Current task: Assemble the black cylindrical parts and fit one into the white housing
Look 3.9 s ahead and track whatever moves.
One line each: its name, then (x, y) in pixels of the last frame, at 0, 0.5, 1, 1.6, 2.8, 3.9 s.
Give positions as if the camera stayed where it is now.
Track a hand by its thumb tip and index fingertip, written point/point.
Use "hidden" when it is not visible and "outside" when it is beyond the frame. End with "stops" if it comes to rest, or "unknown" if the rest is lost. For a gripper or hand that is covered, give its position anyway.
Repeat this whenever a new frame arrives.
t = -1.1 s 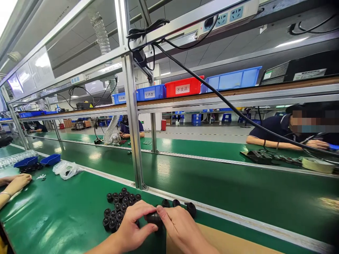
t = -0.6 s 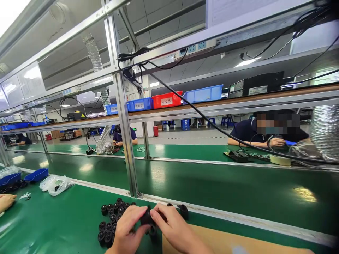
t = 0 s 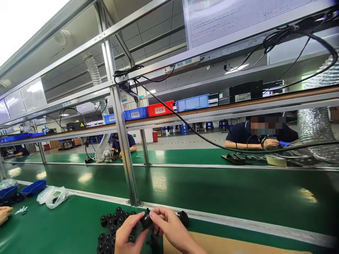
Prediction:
black cylindrical part: (146, 220) (160, 215) (223, 252) outside outside hidden
left hand: (144, 231)/(143, 217) (157, 251)/(147, 222) outside/(199, 239) outside/(197, 242) outside/(195, 239) outside/(207, 251)
right hand: (149, 214)/(150, 220) (158, 214)/(158, 211) outside/(218, 247) outside outside outside/(209, 253)

